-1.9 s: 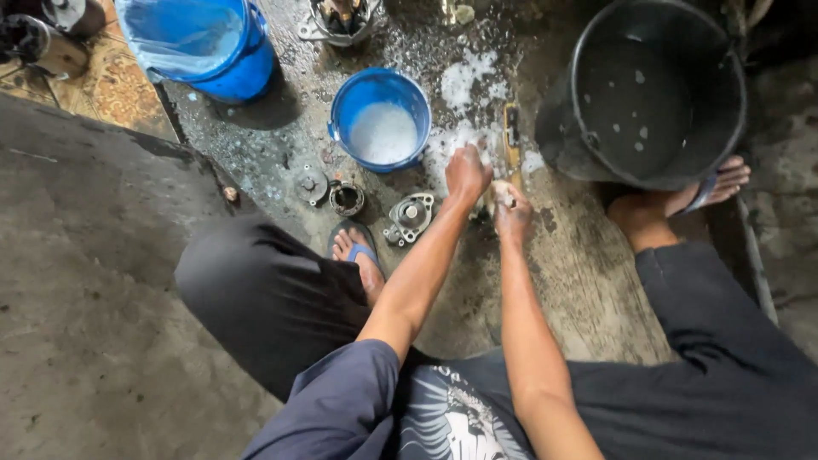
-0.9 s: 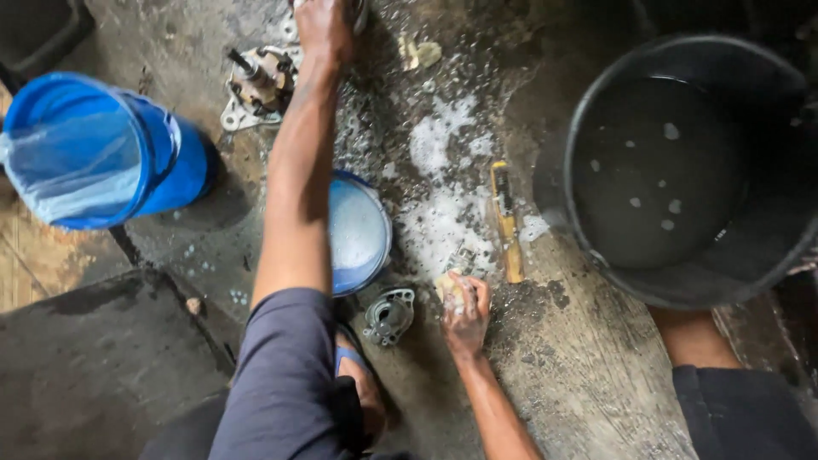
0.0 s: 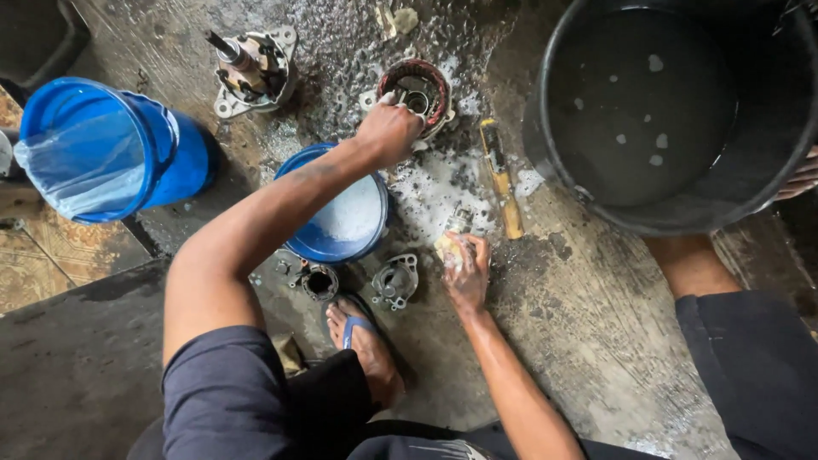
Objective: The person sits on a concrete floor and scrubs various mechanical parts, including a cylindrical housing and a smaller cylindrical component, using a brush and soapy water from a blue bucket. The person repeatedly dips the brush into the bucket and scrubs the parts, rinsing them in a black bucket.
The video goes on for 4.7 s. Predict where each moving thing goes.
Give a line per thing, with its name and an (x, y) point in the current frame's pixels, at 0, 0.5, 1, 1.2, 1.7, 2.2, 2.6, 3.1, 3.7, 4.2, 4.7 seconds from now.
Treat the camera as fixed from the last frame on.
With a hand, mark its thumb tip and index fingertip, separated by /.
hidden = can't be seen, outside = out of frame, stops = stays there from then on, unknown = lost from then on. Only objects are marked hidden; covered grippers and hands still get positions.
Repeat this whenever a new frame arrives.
yellow sponge: (449, 248) (477, 236) (458, 189) (458, 189) (458, 189) (458, 189) (458, 189) (458, 189) (462, 185) (456, 244) (450, 260)
alternator housing with red windings: (413, 97) (388, 89) (401, 103) (402, 106) (403, 103) (416, 105) (411, 107) (405, 95) (302, 271) stops
left hand: (401, 146)/(404, 141) (393, 139)/(407, 46) (400, 134)/(441, 71) (399, 124)/(438, 70) (392, 120)/(429, 79) (390, 125)/(408, 93) (380, 129)/(394, 92) (376, 134)/(413, 62) (367, 134)/(365, 69) (291, 254)/(262, 233) (347, 235)/(350, 234)
right hand: (444, 253)/(450, 241) (468, 234)/(481, 223) (435, 136)/(479, 110) (431, 131)/(465, 105) (434, 122)/(460, 104) (444, 127)/(471, 105) (443, 124)/(461, 105) (440, 136)/(470, 115) (457, 195)/(457, 177) (460, 246)/(459, 228) (457, 246)/(454, 230)

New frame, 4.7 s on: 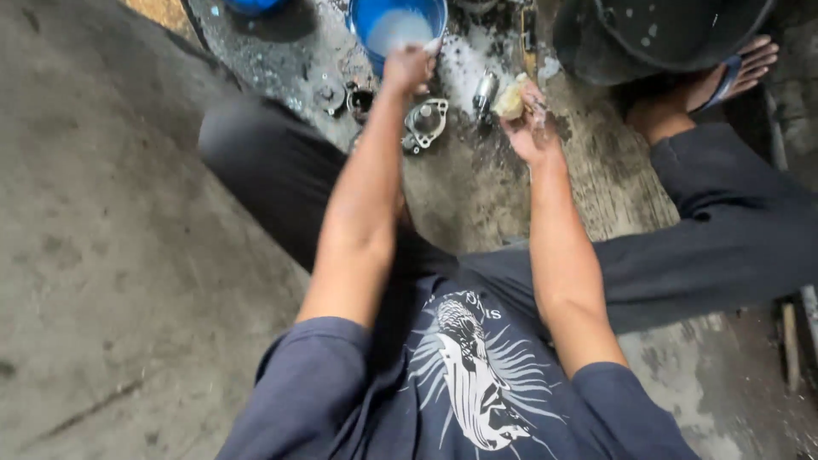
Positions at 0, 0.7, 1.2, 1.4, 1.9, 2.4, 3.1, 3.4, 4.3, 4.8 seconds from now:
yellow sponge: (511, 100) (510, 40) (487, 64) (479, 73) (459, 94) (497, 102) (489, 95) (490, 123) (496, 81) (499, 63)
silver flanged starter housing: (426, 123) (426, 123) (452, 112) (451, 119) (462, 117) (473, 116) (476, 128) (478, 121) (482, 124) (487, 120)
left hand: (434, 43)/(431, 50) (431, 120)/(420, 100) (460, 106)/(440, 102) (461, 112)/(436, 111) (452, 106)/(456, 113) (455, 99)/(456, 113) (455, 118)/(455, 129) (457, 112)/(454, 125) (458, 113)/(454, 122) (434, 117)/(446, 126)
right hand: (523, 86)/(521, 76) (508, 33)/(525, 20) (446, 55)/(435, 32) (425, 55)/(425, 50) (471, 109)/(467, 84) (503, 122)/(507, 100) (492, 114)/(498, 92) (495, 138)/(496, 125) (497, 99)/(500, 84) (499, 74)/(497, 63)

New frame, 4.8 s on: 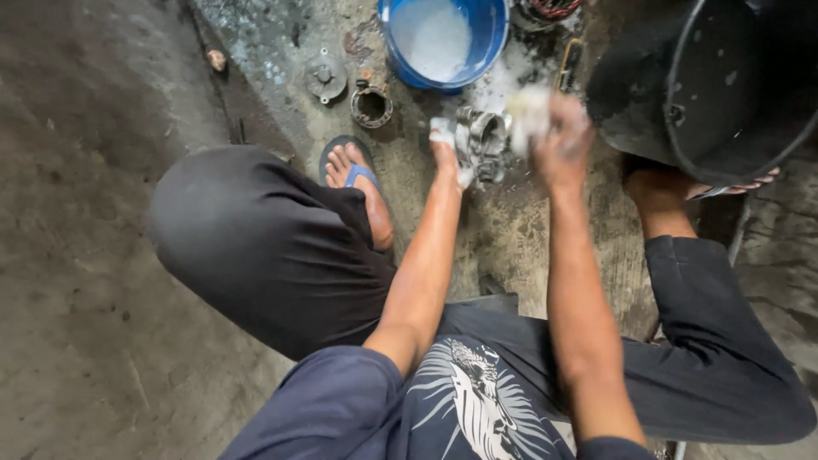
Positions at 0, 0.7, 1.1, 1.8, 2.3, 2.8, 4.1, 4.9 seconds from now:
yellow sponge: (528, 115) (502, 108) (485, 104) (505, 131) (513, 134) (532, 142) (571, 104) (434, 13)
silver flanged starter housing: (483, 141) (466, 153) (468, 142) (480, 132) (484, 134) (494, 131) (514, 129) (514, 158)
left hand: (428, 129)/(436, 136) (438, 128)/(446, 116) (455, 114)/(475, 112) (460, 115)/(480, 110) (470, 114)/(488, 113) (462, 113)/(472, 112) (474, 107)/(498, 93) (529, 186)/(513, 179)
right hand: (524, 127)/(524, 110) (440, 80)/(440, 50) (481, 109)/(486, 86) (506, 158)/(514, 135) (510, 137)/(528, 118) (541, 150)/(530, 131) (594, 82)/(606, 73) (446, 37)/(434, 15)

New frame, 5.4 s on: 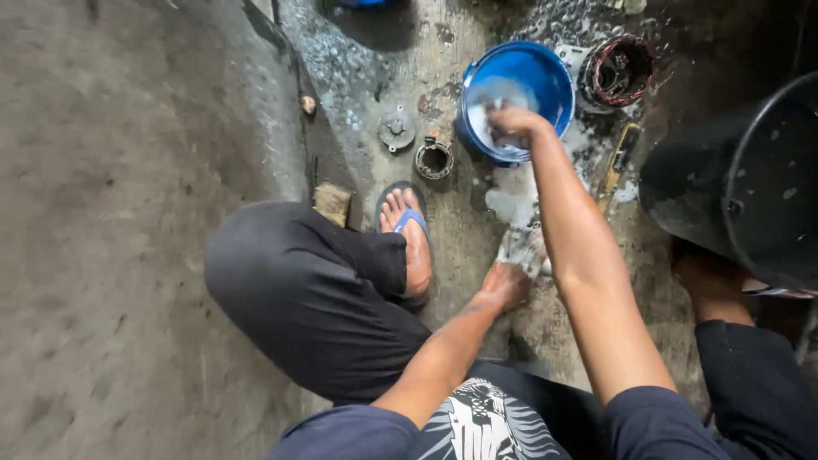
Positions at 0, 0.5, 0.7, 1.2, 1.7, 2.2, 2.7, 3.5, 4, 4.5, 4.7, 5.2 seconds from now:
yellow sponge: (489, 121) (602, 139) (619, 171) (612, 178) (582, 202) (597, 220) (623, 220) (510, 92) (499, 118) (638, 195) (651, 213) (688, 217)
silver flanged starter housing: (521, 248) (494, 221) stops
black cylindrical motor casing: (433, 160) (433, 160) (433, 167) (461, 162) (543, 203) (560, 220) (573, 220) (558, 232) (552, 225) (586, 205) (602, 206) (630, 196)
left hand: (534, 289)/(527, 283) (462, 182)/(431, 164) (443, 173)/(426, 158) (447, 162)/(431, 153) (539, 160)/(547, 147) (591, 168)/(596, 176) (571, 170)/(587, 183) (568, 224)/(546, 214) (563, 221)/(561, 221) (586, 193)/(594, 184) (599, 177)/(602, 163) (615, 168)/(629, 154)
right hand: (502, 130)/(493, 126) (623, 134)/(617, 119) (641, 163)/(639, 153) (644, 162)/(638, 152) (562, 203)/(578, 197) (570, 219)/(590, 218) (593, 211)/(610, 219) (511, 105)/(507, 81) (505, 119)/(504, 125) (633, 172)/(632, 175) (665, 182)/(664, 188) (754, 187)/(725, 227)

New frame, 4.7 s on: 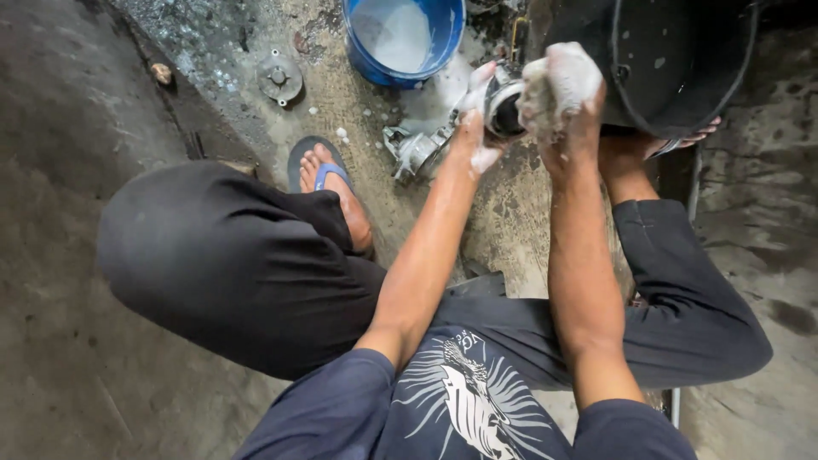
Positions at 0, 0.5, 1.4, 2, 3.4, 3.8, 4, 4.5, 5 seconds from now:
yellow sponge: (547, 92) (579, 86) (556, 69) outside (652, 8) (605, 53) (574, 95) (568, 95) (516, 75)
black cylindrical motor casing: (505, 106) (526, 84) (518, 85) (536, 79) (541, 68) (542, 88) (533, 102) (532, 96) (511, 166)
left hand: (495, 78)/(494, 64) (506, 60)/(515, 44) (505, 51)/(535, 42) (520, 49)/(579, 59) (496, 44)/(542, 57) (508, 63)/(543, 81) (510, 76)/(536, 91) (526, 74)/(534, 106) (503, 172)/(508, 149)
right hand: (551, 55)/(552, 62) (627, 36)/(612, 84) (606, 11)/(581, 60) (686, 27)/outside (709, 30)/outside (610, 60)/(619, 44) (569, 107)/(592, 86) (568, 104)/(577, 95) (527, 77)/(536, 50)

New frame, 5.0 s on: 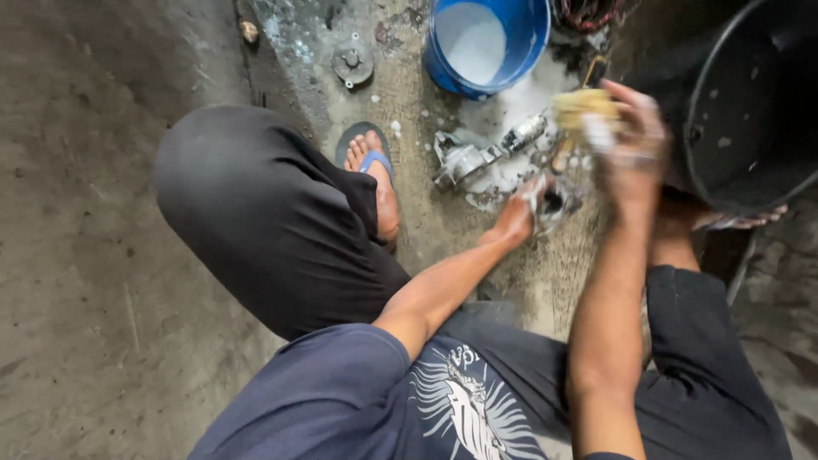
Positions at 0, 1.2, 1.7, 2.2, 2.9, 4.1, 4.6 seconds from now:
yellow sponge: (584, 112) outside (529, 84) (548, 96) (552, 115) (522, 105) (540, 103)
black cylindrical motor casing: (553, 201) (527, 208) stops
round gray metal end cap: (353, 61) (353, 61) (408, 67) (459, 73) (487, 111) (513, 82) (520, 107)
small blue bucket: (486, 43) outside outside stops
left hand: (544, 206)/(555, 184) (432, 24)/outside (366, 69)/(336, 35) (452, 45)/(447, 64) (492, 120)/(493, 99) (544, 85)/(540, 99) (537, 66)/(547, 85)
right hand: (595, 117)/(611, 92) outside (542, 86)/(544, 68) (536, 103)/(562, 76) (551, 118)/(566, 101) (515, 116)/(526, 104) (533, 101)/(548, 90)

